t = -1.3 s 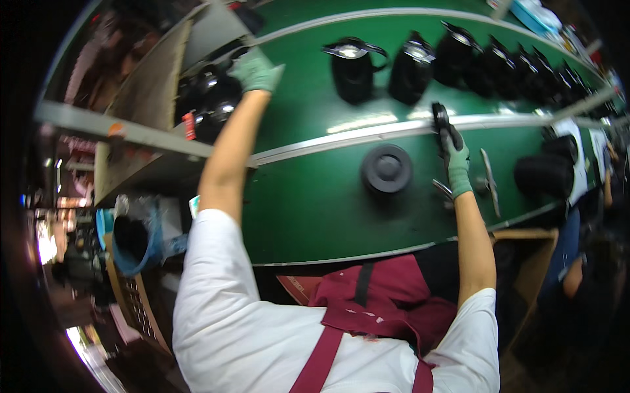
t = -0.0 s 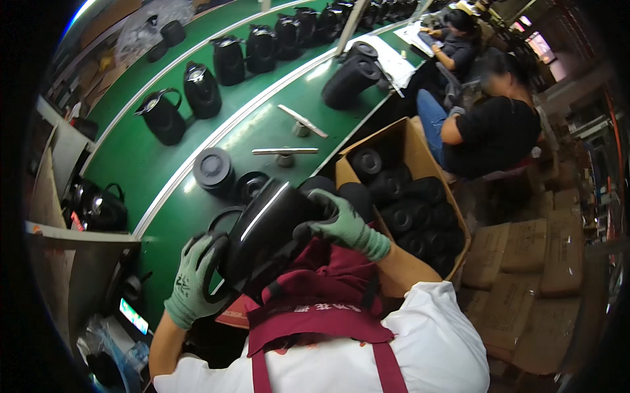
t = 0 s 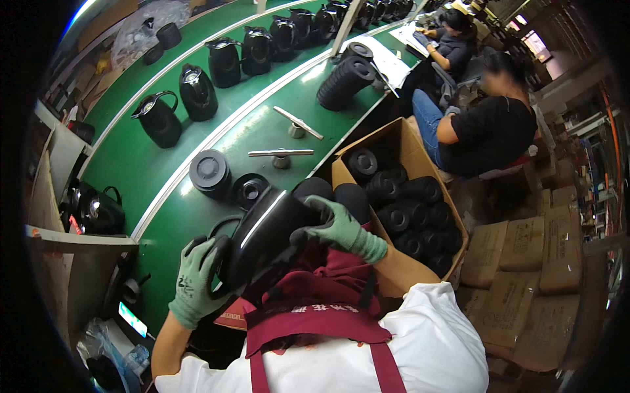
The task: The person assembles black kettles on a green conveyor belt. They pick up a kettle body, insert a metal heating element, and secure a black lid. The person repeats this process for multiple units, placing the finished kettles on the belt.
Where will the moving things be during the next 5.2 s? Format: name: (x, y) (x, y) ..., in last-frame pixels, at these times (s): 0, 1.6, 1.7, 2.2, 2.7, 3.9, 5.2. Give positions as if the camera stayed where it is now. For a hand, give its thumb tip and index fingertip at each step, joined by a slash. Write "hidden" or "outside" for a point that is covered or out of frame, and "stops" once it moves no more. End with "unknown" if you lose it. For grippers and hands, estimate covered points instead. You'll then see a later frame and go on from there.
black kettle body: (261, 241) (218, 278) (223, 275) (251, 271) (263, 264) (270, 262) (292, 259)
round black lid: (250, 190) (250, 190) (231, 224) (270, 246) (319, 245) (325, 242) (355, 240)
left hand: (233, 284)/(223, 242) (216, 301)/(217, 286) (222, 303)/(221, 288) (229, 290)/(227, 271) (235, 290)/(236, 269) (228, 263)/(234, 248) (255, 259)/(257, 239)
right hand: (299, 233)/(297, 208) (253, 234)/(242, 200) (252, 246)/(234, 216) (303, 246)/(288, 204) (325, 253)/(310, 210) (341, 236)/(326, 202) (358, 242)/(341, 207)

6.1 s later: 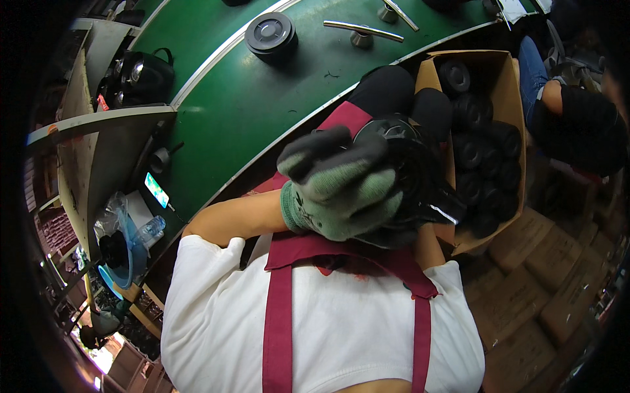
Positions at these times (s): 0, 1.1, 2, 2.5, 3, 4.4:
black kettle body: (404, 182) (399, 156) (410, 150) stops
metal T-handle wrench: (362, 33) (362, 33) (414, 127) (396, 127) (384, 114) (396, 139)
left hand: (395, 214)/(396, 190) (388, 169)/(392, 114) (419, 117)/(408, 107) (410, 103)/(432, 94) (392, 70)/(379, 46) (391, 125)/(419, 125)
right hand: (406, 164)/(405, 134) (402, 66)/(405, 52) (428, 137)/(428, 104) (370, 187)/(366, 170) (396, 77)/(392, 60) (416, 147)/(431, 148)

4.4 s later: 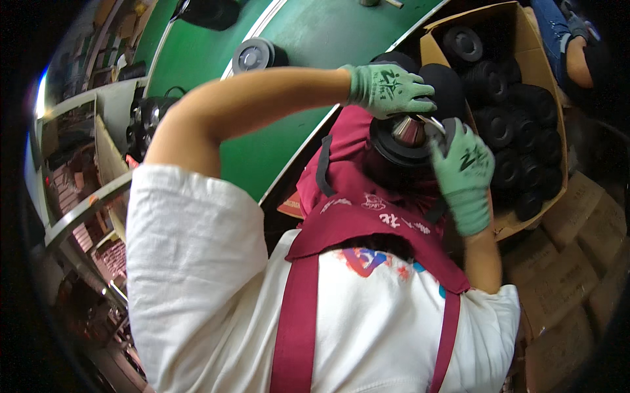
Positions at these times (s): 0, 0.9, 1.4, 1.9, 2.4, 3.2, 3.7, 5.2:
black kettle body: (399, 157) (247, 55) outside outside stops
black kettle body: (156, 112) (156, 112) (166, 112) (217, 107) (312, 166) (286, 161) (269, 157) (321, 142)
round black lid: (402, 140) (234, 44) hidden hidden hidden hidden hidden hidden
round black lid: (253, 56) (253, 56) (253, 56) (253, 56) (253, 56) (253, 56) (259, 56) (401, 122)
metal T-handle wrench: (413, 125) (374, 53) (352, 21) stops
left hand: (401, 113)/(430, 107) (213, 71)/(239, 56) (185, 116)/(174, 115) (247, 169)/(228, 144) (310, 174)/(302, 137) (278, 164)/(280, 142) (271, 158)/(282, 147) (301, 149)/(315, 129)
right hand: (429, 133)/(447, 130) (328, 47)/(314, 20) outside (322, 77)/(305, 68) (383, 127)/(372, 76) (339, 142)/(323, 109) (261, 84)/(242, 58) (392, 145)/(395, 80)

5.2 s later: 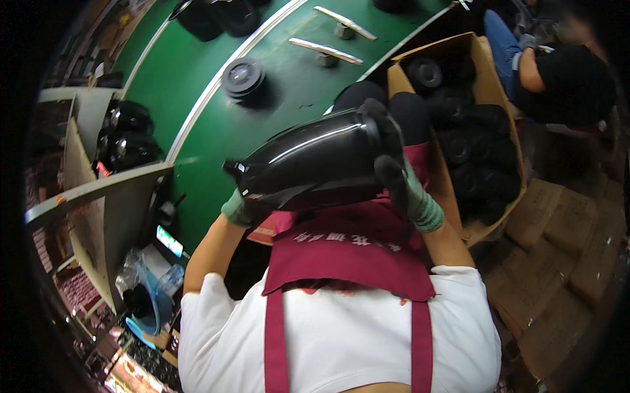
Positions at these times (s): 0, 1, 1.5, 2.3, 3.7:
black kettle body: (307, 162) (309, 159) (313, 166) (315, 165) (338, 168)
round black lid: (382, 142) (388, 134) (391, 149) (397, 146) (412, 150)
left hand: (279, 173)/(291, 154) (270, 160)/(272, 139) (277, 174)/(278, 141) (293, 178)/(299, 141) (306, 165)/(311, 125)
right hand: (373, 163)/(374, 108) (381, 157)/(382, 110) (400, 148)/(383, 106) (386, 162)/(386, 100) (394, 147)/(384, 125)

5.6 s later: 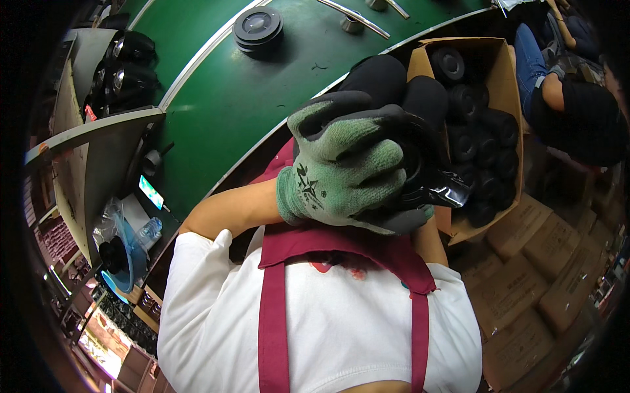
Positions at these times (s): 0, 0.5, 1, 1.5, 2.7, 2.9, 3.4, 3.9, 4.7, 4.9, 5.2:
black kettle body: (408, 167) (395, 151) (390, 139) (386, 148) (386, 148) (386, 148) (386, 148) (386, 148) (323, 81) (240, 40) outside
round black lid: hidden (401, 130) (397, 121) (396, 132) (396, 132) (396, 132) (396, 132) (396, 132) (315, 55) (283, 24) hidden
metal T-handle wrench: (352, 19) (352, 19) (373, 22) (419, 110) (401, 107) (398, 106) (405, 118) (400, 140) (354, 14) stops
left hand: (394, 215)/(397, 178) (395, 171)/(402, 98) (369, 150)/(374, 95) (402, 105)/(402, 97) (398, 125)/(377, 86) (391, 126)/(391, 94) (390, 139)/(403, 109) (365, 143)/(413, 142) (309, 131)/(286, 75) (183, 58)/(205, 46) (180, 32)/(151, 42)
right hand: (406, 138)/(403, 110) (413, 137)/(420, 108) (389, 46)/(388, 30) (419, 133)/(423, 106) (384, 76)/(387, 71) (401, 97)/(404, 91) (411, 146)/(412, 155) (384, 148)/(393, 156) (348, 23)/(358, 41) (334, 14)/outside outside

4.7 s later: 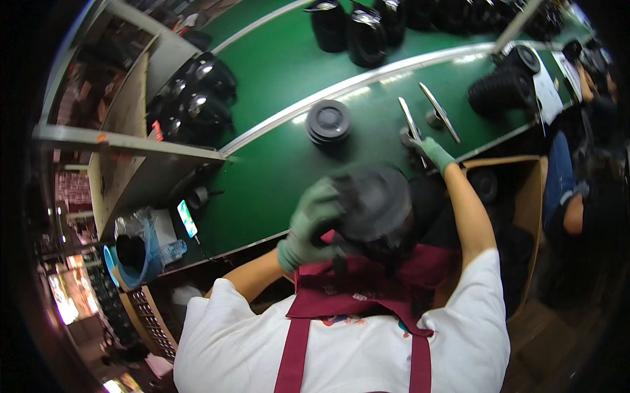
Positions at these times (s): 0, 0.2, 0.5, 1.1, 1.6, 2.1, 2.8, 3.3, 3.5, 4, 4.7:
black kettle body: (374, 216) (311, 141) (312, 65) (322, 57) stops
black kettle body: (205, 116) (205, 116) (205, 116) (276, 157) (358, 232) (330, 231) (302, 212) (345, 229) (348, 231) (365, 227) (368, 242)
round black lid: (374, 199) (352, 147) hidden hidden hidden hidden hidden hidden hidden hidden hidden
round black lid: (329, 119) (329, 119) (329, 119) (329, 119) (329, 119) (329, 119) (345, 150) (407, 232) (418, 227) (430, 231) (435, 251)
left hand: (353, 249)/(347, 205) (259, 142)/(278, 132) (257, 100)/(227, 96) (234, 175)/(233, 165) (314, 239)/(324, 202) (317, 234)/(324, 216) (296, 224)/(309, 205) (320, 239)/(330, 215) (322, 225)/(325, 200) (326, 208)/(332, 189) (341, 229)/(348, 204)
right hand: (403, 135)/(408, 152) (394, 141)/(402, 111) (332, 73)/(336, 67) (309, 162)/(285, 145) (398, 244)/(406, 212) (382, 248)/(380, 215) (345, 156)/(349, 114) (397, 250)/(414, 197) (418, 237)/(412, 209) (426, 251)/(433, 213) (443, 253)/(447, 214)

